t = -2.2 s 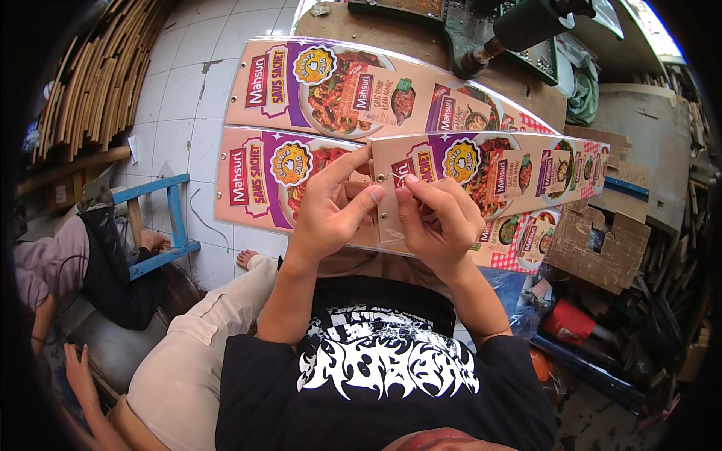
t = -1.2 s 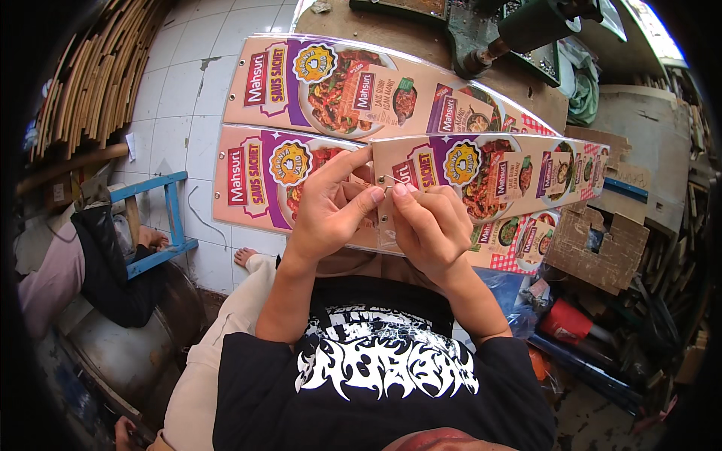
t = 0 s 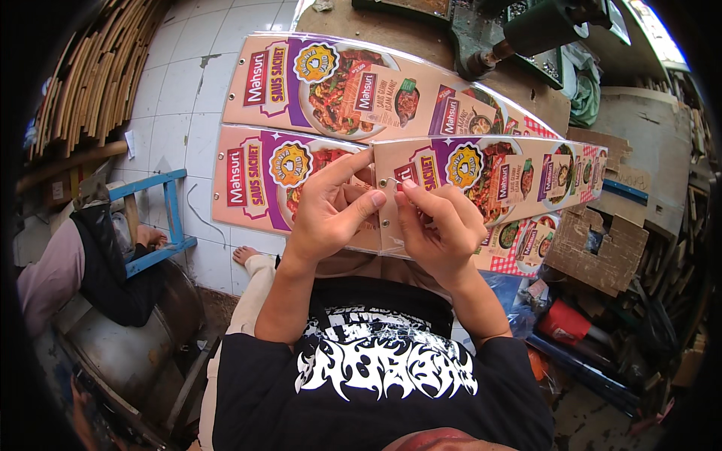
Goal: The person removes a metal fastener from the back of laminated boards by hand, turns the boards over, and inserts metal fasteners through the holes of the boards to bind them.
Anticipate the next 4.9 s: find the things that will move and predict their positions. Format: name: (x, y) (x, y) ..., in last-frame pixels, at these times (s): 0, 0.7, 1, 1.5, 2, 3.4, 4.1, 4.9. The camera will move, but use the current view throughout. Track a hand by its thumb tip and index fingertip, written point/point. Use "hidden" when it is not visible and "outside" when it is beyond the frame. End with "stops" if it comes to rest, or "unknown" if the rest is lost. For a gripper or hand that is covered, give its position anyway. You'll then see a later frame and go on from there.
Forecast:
small thin metal fastener: (397, 184) (388, 187) (397, 184) (390, 192) (388, 185) (391, 191) (419, 179) (397, 176)
right hand: (405, 196)/(409, 184) (402, 202)/(397, 192) (403, 195)/(409, 186) (406, 210)/(401, 194) (401, 204)/(396, 187) (404, 200)/(398, 188) (421, 186)/(430, 172) (410, 193)/(413, 177)

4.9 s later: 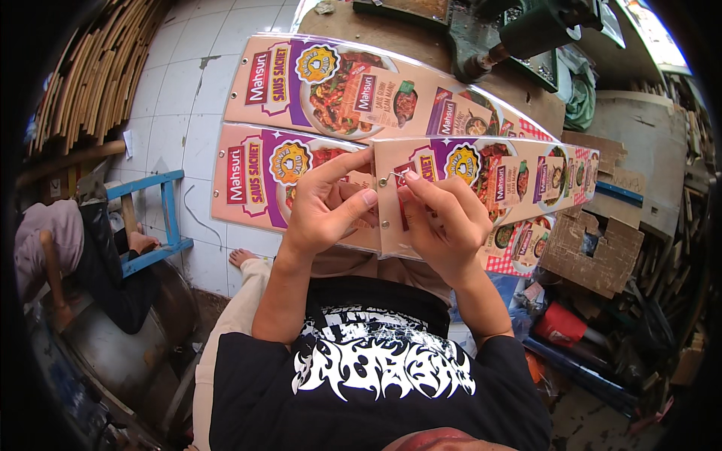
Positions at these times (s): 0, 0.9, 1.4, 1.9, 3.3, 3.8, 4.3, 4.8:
small thin metal fastener: (395, 175) (396, 180) (397, 191) (390, 194) (394, 186) stops
left hand: (370, 192)/(374, 149) (373, 198)/(379, 152) (381, 212)/(379, 152) (381, 209)/(383, 158) (383, 207)/(382, 155) (381, 203)/(380, 153) stops
right hand: (408, 192)/(411, 176) (407, 195)/(409, 180) (403, 205)/(410, 193) (407, 214)/(398, 193) (409, 206)/(404, 187) (405, 201)/(399, 186) (400, 198)/(404, 187) (403, 200)/(408, 181)

